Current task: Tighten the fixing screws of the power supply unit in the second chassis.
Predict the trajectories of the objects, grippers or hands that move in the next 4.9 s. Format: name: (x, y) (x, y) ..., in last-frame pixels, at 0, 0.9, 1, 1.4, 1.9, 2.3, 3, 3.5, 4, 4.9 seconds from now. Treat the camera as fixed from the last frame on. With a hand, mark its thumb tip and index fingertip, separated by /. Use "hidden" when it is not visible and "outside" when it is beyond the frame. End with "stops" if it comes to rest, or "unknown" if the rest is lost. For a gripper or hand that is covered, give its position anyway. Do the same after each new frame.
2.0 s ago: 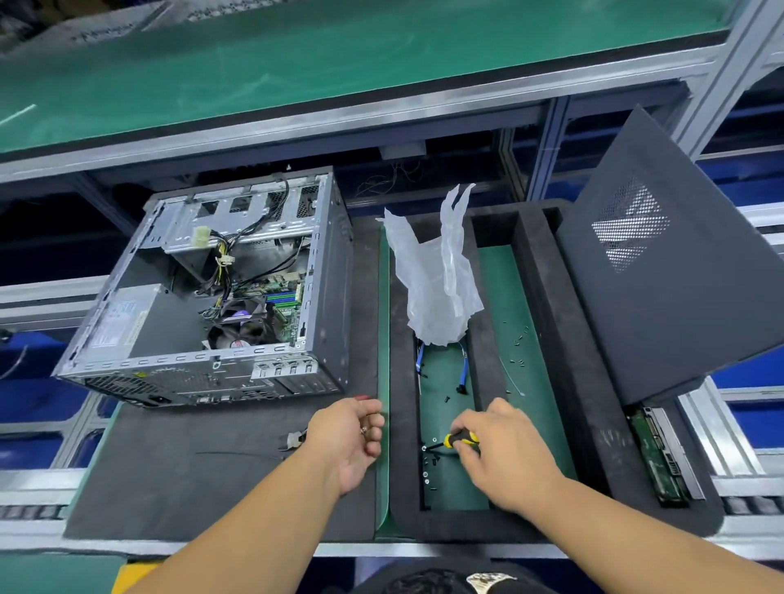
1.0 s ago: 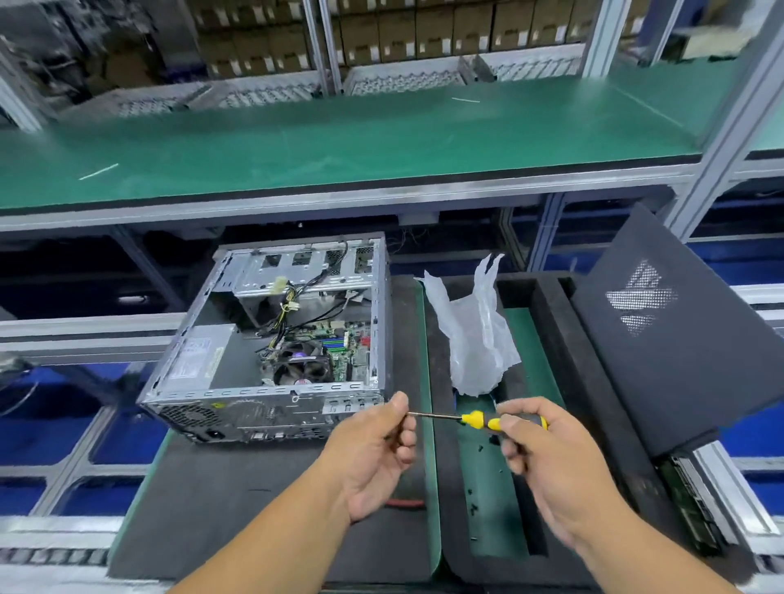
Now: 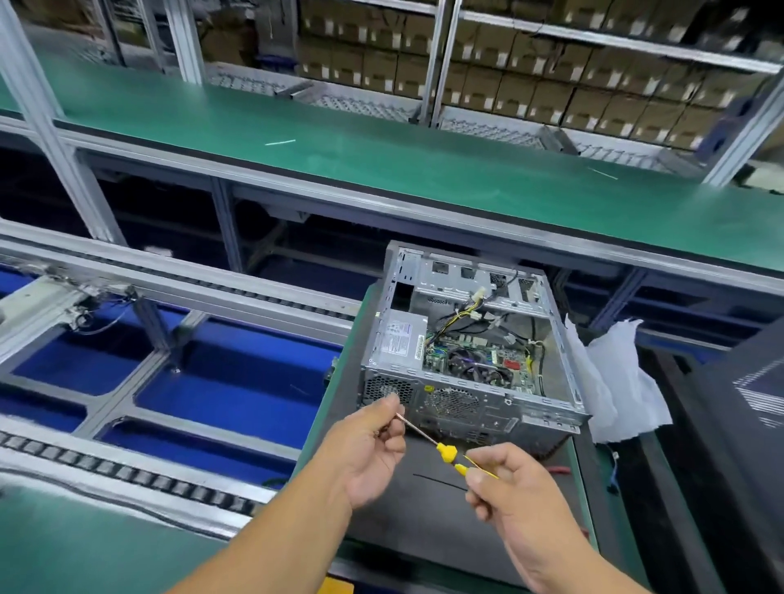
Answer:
yellow and black screwdriver: (453, 459) (443, 461) (444, 458) (444, 458) (434, 456) (425, 451) (415, 448) (416, 449) (415, 447) (440, 466)
left hand: (402, 404)/(404, 408) (419, 390)/(422, 396) (422, 386)/(423, 394) (422, 386)/(423, 394) (420, 394)/(426, 394) (419, 391)/(425, 394) (421, 404)/(420, 406) (429, 403)/(414, 406) (419, 398)/(419, 403) (385, 400)/(400, 400)
right hand: (466, 480)/(467, 467) (443, 482)/(442, 462) (446, 479)/(444, 460) (444, 475)/(439, 459) (433, 468)/(427, 456) (429, 462)/(416, 450) (400, 442)/(389, 449) (399, 448)/(396, 454) (404, 438)/(392, 446) (429, 469)/(423, 481)

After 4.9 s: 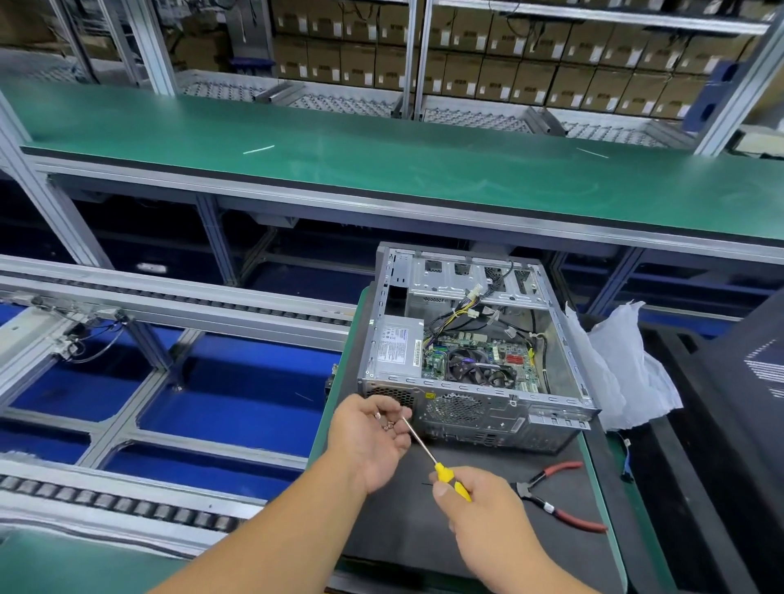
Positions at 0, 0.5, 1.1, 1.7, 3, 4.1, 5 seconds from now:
yellow and black screwdriver: (447, 478) (456, 482) (463, 476) (457, 477) (427, 463) (422, 461) (414, 459)
handful of small silver screws: (387, 424) (403, 435) (401, 451) hidden hidden hidden hidden
left hand: (385, 412)/(400, 411) (393, 417)/(424, 403) (415, 421)/(426, 418) (411, 414)/(416, 413) (420, 404)/(427, 405) (376, 439)/(387, 450) (437, 490)/(406, 502)
right hand: (435, 482)/(430, 495) (446, 486)/(457, 516) (454, 484)/(467, 508) (448, 482)/(450, 498) (422, 453)/(404, 466) (420, 430)/(406, 446) (408, 408)/(409, 415)

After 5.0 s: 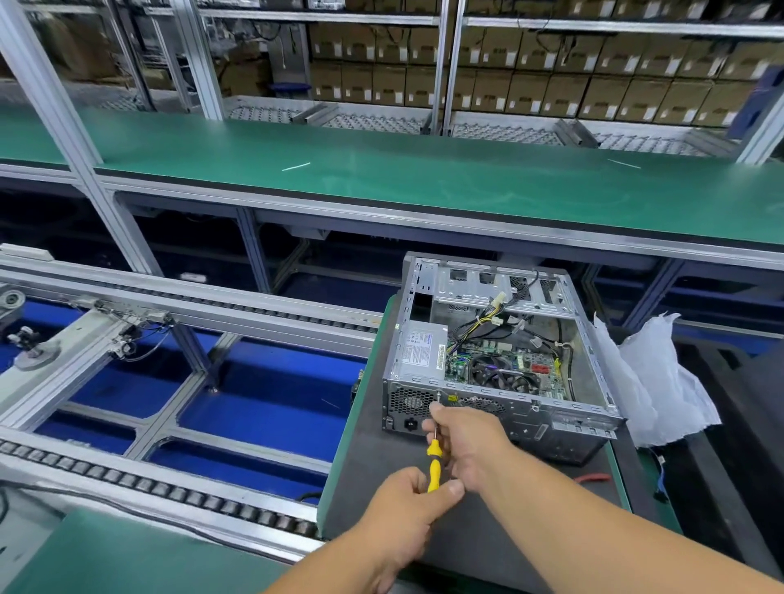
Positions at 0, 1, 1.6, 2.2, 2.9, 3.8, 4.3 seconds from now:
left hand: (457, 488)/(427, 498) (432, 461)/(443, 469) (427, 457)/(431, 470) (432, 458)/(427, 452) (425, 455)/(420, 450) (430, 457)/(432, 453) (416, 452)/(422, 445)
right hand: (431, 409)/(431, 417) (441, 412)/(422, 406) (427, 408)/(420, 410) (427, 408)/(420, 417) (457, 355)/(453, 366) (420, 361)/(435, 319) (454, 356)/(452, 335)

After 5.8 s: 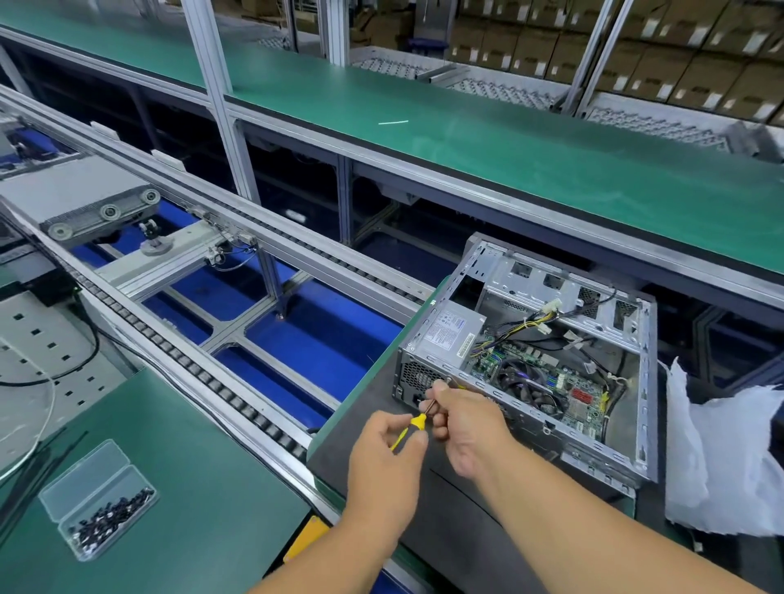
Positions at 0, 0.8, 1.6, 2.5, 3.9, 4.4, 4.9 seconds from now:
yellow and black screwdriver: (415, 425) (418, 430) (427, 427) (425, 432) (419, 442) (410, 427) (406, 427)
left hand: (412, 428)/(407, 430) (408, 432)/(434, 451) (415, 426)/(422, 429) (429, 423)/(438, 439) (407, 368)/(404, 381) (399, 357)/(409, 377) (403, 366)/(417, 377)
right hand: (433, 385)/(425, 397) (436, 391)/(421, 398) (441, 391)/(424, 398) (442, 390)/(426, 395) (408, 409)/(405, 416) (401, 399)/(396, 408) (408, 400)/(399, 405)

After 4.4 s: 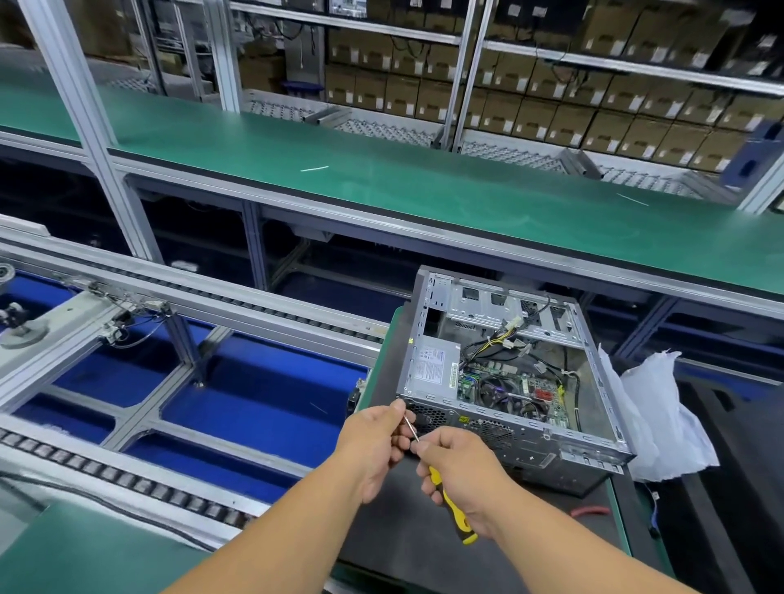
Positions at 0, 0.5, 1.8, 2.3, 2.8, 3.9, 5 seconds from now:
yellow and black screwdriver: (434, 473) (426, 473) (393, 461) stops
left hand: (399, 404)/(414, 421) (402, 411)/(420, 419) (399, 477)/(412, 526) (388, 469)/(401, 503) (403, 466)/(414, 495) (400, 462)/(408, 474) (396, 456)/(402, 471)
right hand: (416, 446)/(414, 457) (420, 445)/(414, 453) (396, 422)/(382, 418) (405, 426)/(390, 422) (402, 422)/(394, 430) (410, 424)/(393, 427) (413, 420)/(393, 421)

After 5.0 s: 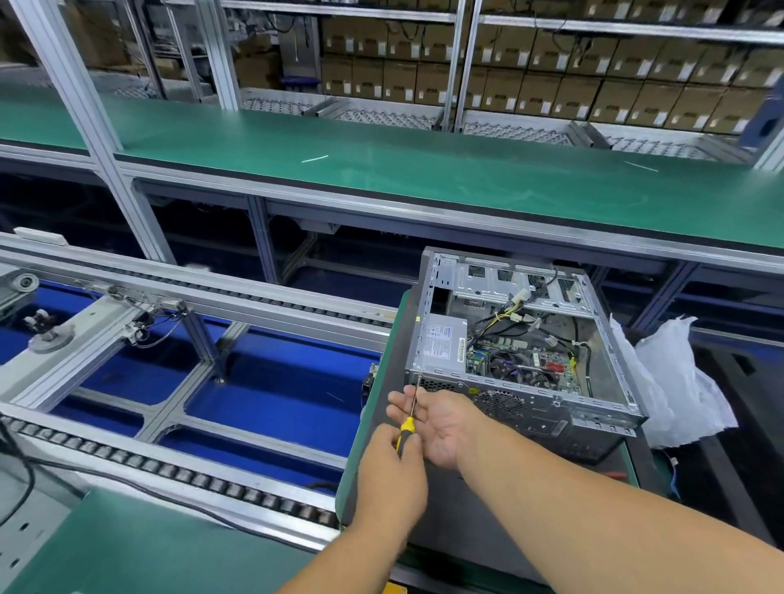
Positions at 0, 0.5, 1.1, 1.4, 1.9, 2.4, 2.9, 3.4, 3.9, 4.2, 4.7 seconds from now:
yellow and black screwdriver: (407, 430) (405, 426) (409, 429) (408, 424) (456, 476) (456, 485) (443, 489) (419, 481) (410, 474) (403, 473) (397, 468)
left hand: (408, 428)/(415, 442) (413, 426)/(422, 437) (402, 424)/(406, 426) (403, 428)/(413, 443) (383, 462)/(400, 451) (392, 429)/(400, 426) (415, 422)/(412, 431) (404, 428)/(413, 432) (403, 426)/(405, 431) (381, 428)/(389, 430) (385, 481)/(385, 524)
right hand: (423, 394)/(404, 396) (421, 393)/(405, 392) (419, 392)/(403, 394) (418, 390)/(399, 393) (440, 428)/(421, 431) (441, 454)/(433, 465) (423, 461)/(418, 474) (408, 449)/(404, 456) (404, 447)/(393, 452) (400, 453)/(382, 449) (401, 444)/(380, 444)

